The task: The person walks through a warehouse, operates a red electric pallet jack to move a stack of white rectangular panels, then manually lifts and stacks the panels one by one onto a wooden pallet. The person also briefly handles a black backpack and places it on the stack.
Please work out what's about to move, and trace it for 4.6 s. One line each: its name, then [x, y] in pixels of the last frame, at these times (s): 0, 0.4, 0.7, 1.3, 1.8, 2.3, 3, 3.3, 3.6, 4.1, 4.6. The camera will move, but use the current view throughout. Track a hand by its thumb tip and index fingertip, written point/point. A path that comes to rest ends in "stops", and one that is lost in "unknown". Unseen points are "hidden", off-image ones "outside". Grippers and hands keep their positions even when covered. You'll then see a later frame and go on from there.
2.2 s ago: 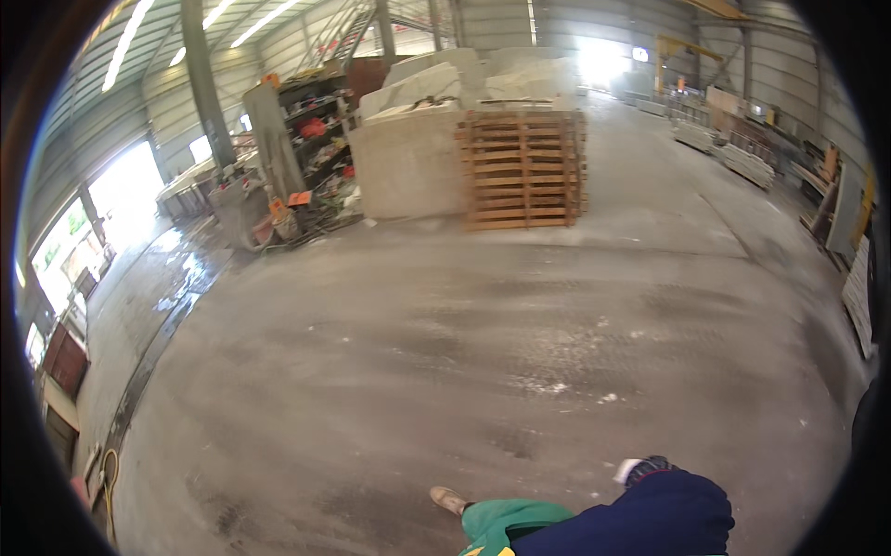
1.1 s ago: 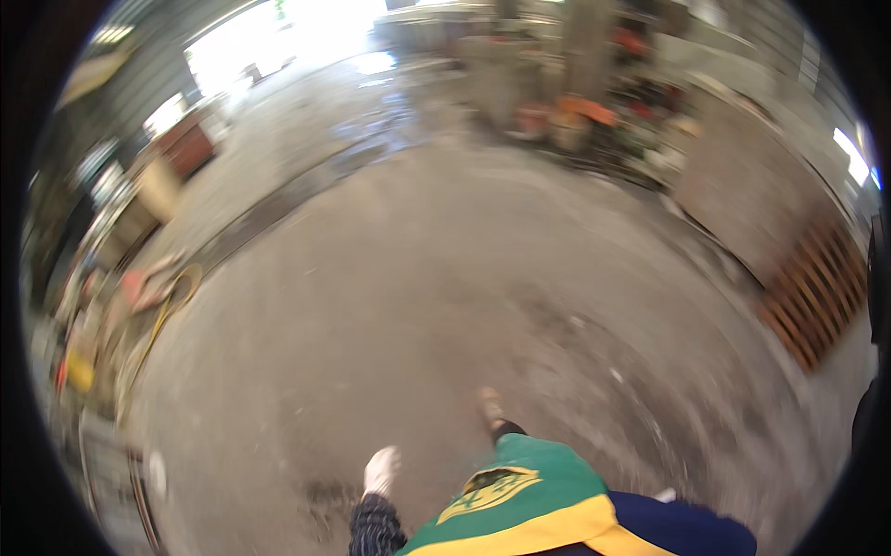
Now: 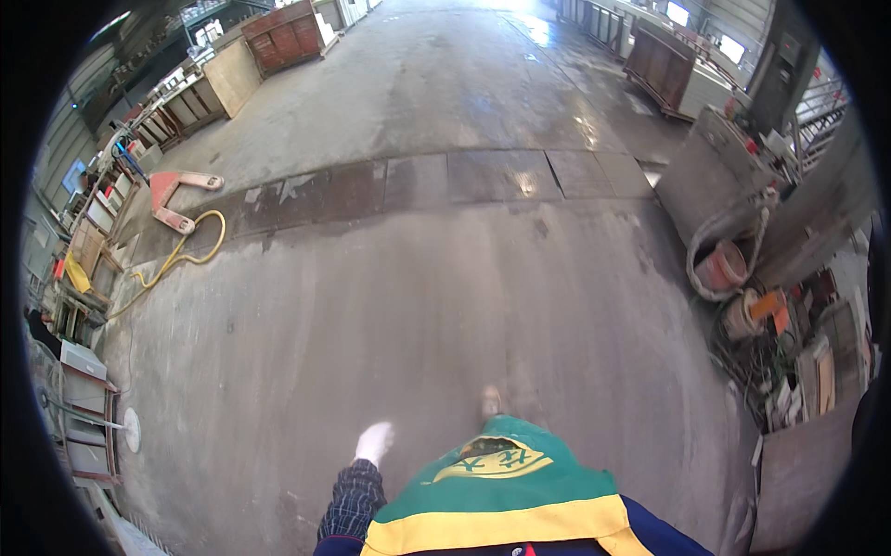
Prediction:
left hand: [388, 430]/[391, 430] [379, 324]/[381, 330] [390, 213]/[393, 220] [396, 143]/[397, 148] [417, 70]/[418, 76] [414, 72]/[414, 74] [445, 39]/[445, 42] [438, 39]/[439, 41] [447, 34]/[448, 36] [449, 25]/[449, 28] [450, 17]/[450, 18]
right hand: [572, 502]/[578, 501] [512, 180]/[511, 178] [552, 285]/[556, 290] [477, 70]/[478, 74] [513, 120]/[516, 121] [474, 31]/[475, 34] [507, 62]/[509, 66] [485, 19]/[487, 22] [487, 24]/[487, 25] [493, 30]/[494, 33] [477, 7]/[477, 8]

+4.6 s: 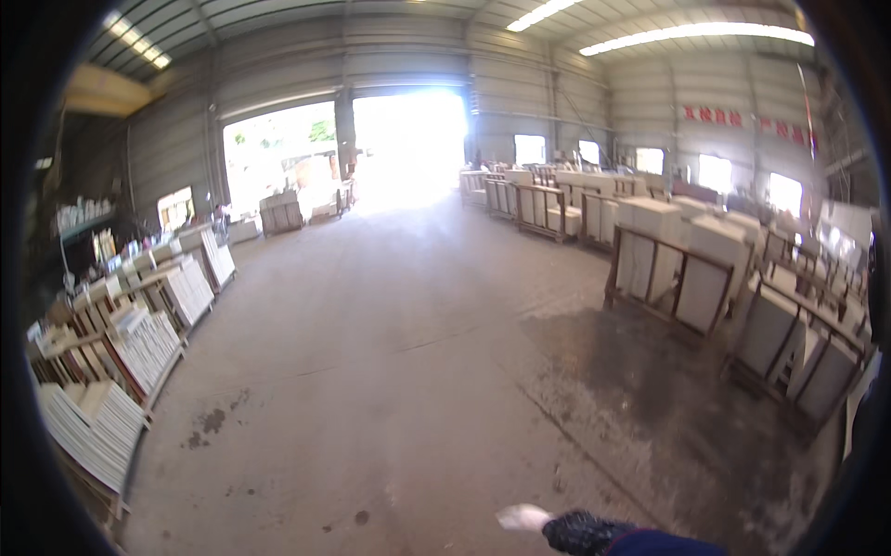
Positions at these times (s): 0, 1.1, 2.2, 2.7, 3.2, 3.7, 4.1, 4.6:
left hand: outside [371, 387]/[372, 390] [374, 292]/[376, 295] [368, 276]/[368, 280] [376, 257]/[377, 259] [375, 244]/[375, 247] [375, 242]/[375, 244] [384, 230]/[384, 232]
right hand: [506, 533]/[501, 522] [462, 372]/[462, 373] [436, 288]/[440, 291] [424, 261]/[427, 265] [425, 254]/[426, 256] [420, 244]/[423, 246] [400, 217]/[401, 219] [424, 232]/[426, 235]

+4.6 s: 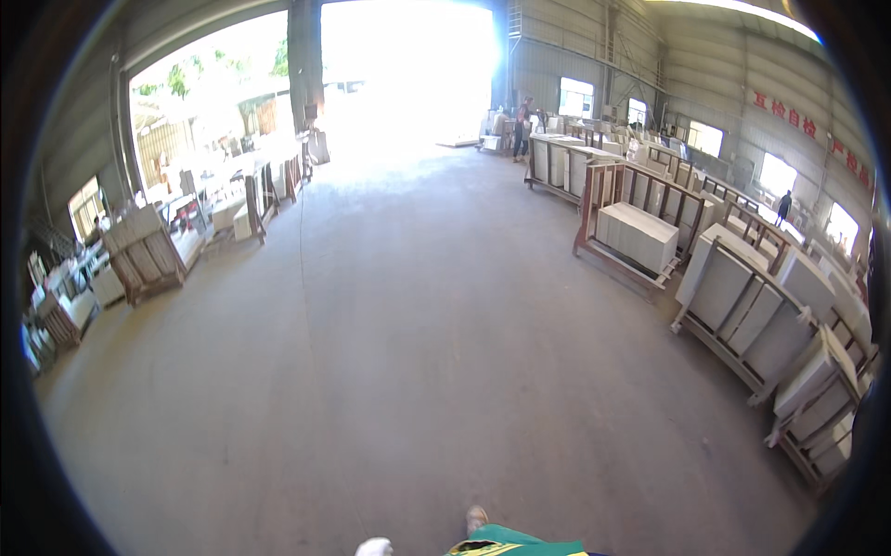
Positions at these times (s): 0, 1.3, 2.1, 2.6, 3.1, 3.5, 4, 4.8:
left hand: [383, 541]/[386, 542] [409, 290]/[410, 296] [439, 218]/[439, 223] [446, 197]/[446, 200] [456, 184]/[456, 187] [467, 176]/[467, 178] [483, 163]/[483, 166] [497, 153]/[497, 155]
right hand: outside [483, 235]/[484, 237] [502, 234]/[503, 237] [491, 196]/[493, 200] [505, 198]/[506, 200] [492, 148]/[493, 150] [520, 146]/[520, 148] [539, 126]/[542, 128]

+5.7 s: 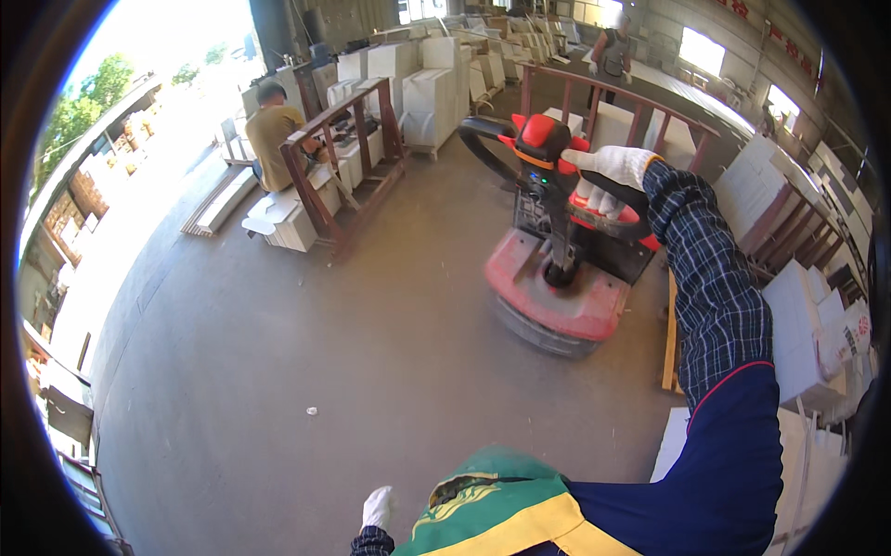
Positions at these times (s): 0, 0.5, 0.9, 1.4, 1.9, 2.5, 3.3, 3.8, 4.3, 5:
red electric pallet jack: [565, 260] [553, 269] [549, 271] [546, 285] [534, 301] [469, 346] [381, 359] [316, 368] [234, 364] [200, 334]
left hand: [386, 489]/[390, 488] [357, 549]/[361, 547] outside outside outside outside [207, 550]/[213, 552] [117, 439]/[121, 440] [146, 450]/[152, 457] [110, 353]/[113, 355]
right hand: [561, 157]/[589, 192] [526, 294]/[542, 297] [542, 301]/[559, 295] [541, 305]/[563, 301] [503, 337]/[525, 335] [399, 397]/[420, 400] [278, 366]/[290, 377] [219, 362]/[225, 376] [155, 340]/[156, 349] [143, 297]/[141, 308]

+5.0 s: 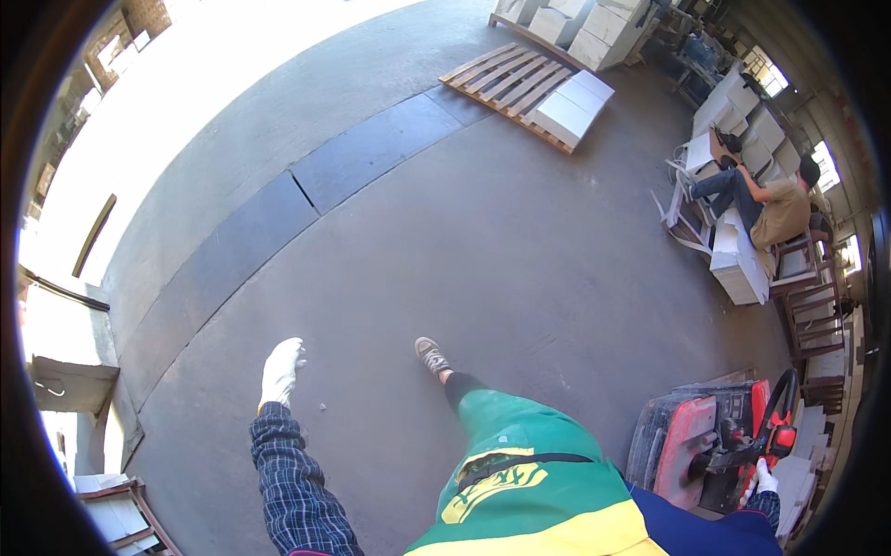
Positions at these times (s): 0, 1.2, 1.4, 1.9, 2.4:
red electric pallet jack: [704, 448] [574, 281] [534, 226] [424, 123] [360, 75]
left hand: [294, 348]/[298, 344] [225, 196]/[229, 202] [226, 208]/[230, 218] [230, 139]/[232, 145] [224, 78]/[225, 83]
right hand: [762, 459]/[757, 477] [681, 265]/[680, 300] [610, 204]/[610, 231] [442, 97]/[446, 109] [365, 44]/[359, 50]

